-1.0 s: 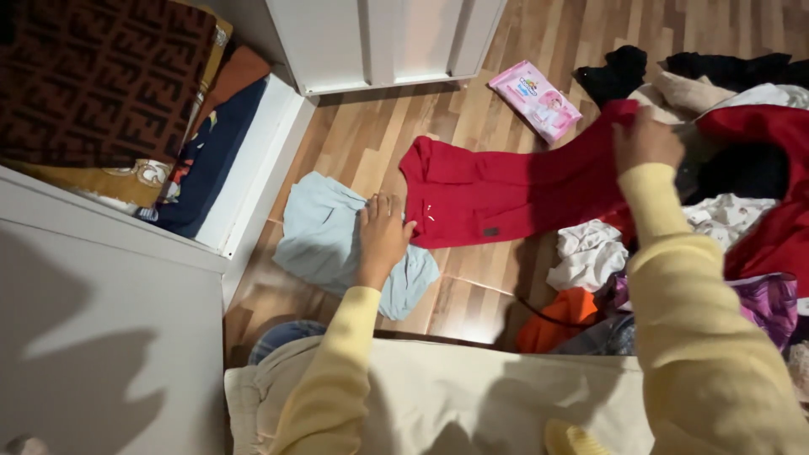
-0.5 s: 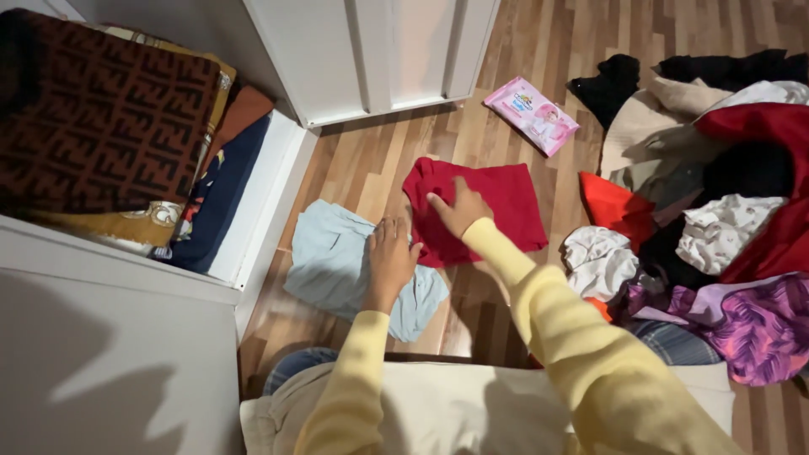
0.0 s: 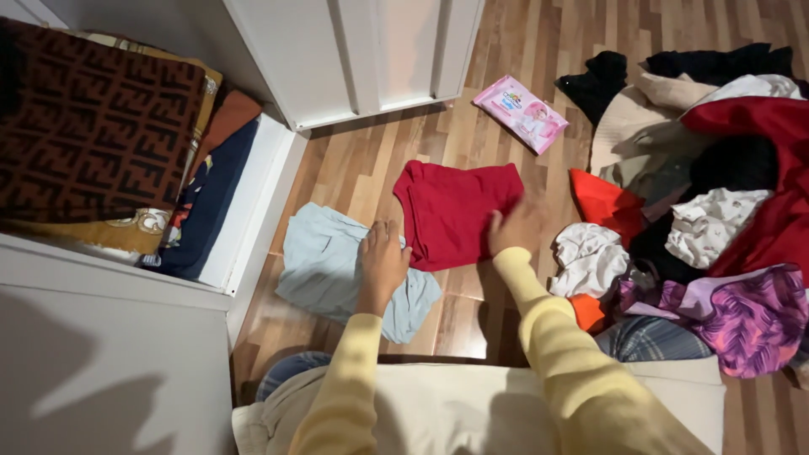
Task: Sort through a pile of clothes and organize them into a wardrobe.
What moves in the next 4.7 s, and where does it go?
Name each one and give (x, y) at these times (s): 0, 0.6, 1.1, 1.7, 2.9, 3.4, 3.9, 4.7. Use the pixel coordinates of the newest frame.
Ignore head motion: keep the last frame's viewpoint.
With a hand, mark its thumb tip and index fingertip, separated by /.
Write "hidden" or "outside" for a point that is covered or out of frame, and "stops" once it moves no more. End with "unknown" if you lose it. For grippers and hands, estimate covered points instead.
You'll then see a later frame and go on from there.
red T-shirt with white Jordan logo: (458, 212) (472, 240) (515, 157) (488, 218) (479, 238) stops
left hand: (409, 248)/(392, 219) (470, 203)/(473, 197) (476, 154)/(474, 130) (455, 269)/(453, 266) (444, 250)/(430, 240) (442, 250)/(436, 246) (444, 255)/(444, 242) (440, 254)/(431, 253)
right hand: (486, 209)/(511, 185) (491, 235)/(481, 205) (542, 178)/(541, 158) (489, 283)/(497, 266) (440, 173)/(451, 170) (465, 174)/(481, 177) (473, 158)/(477, 166) (454, 174)/(459, 169)

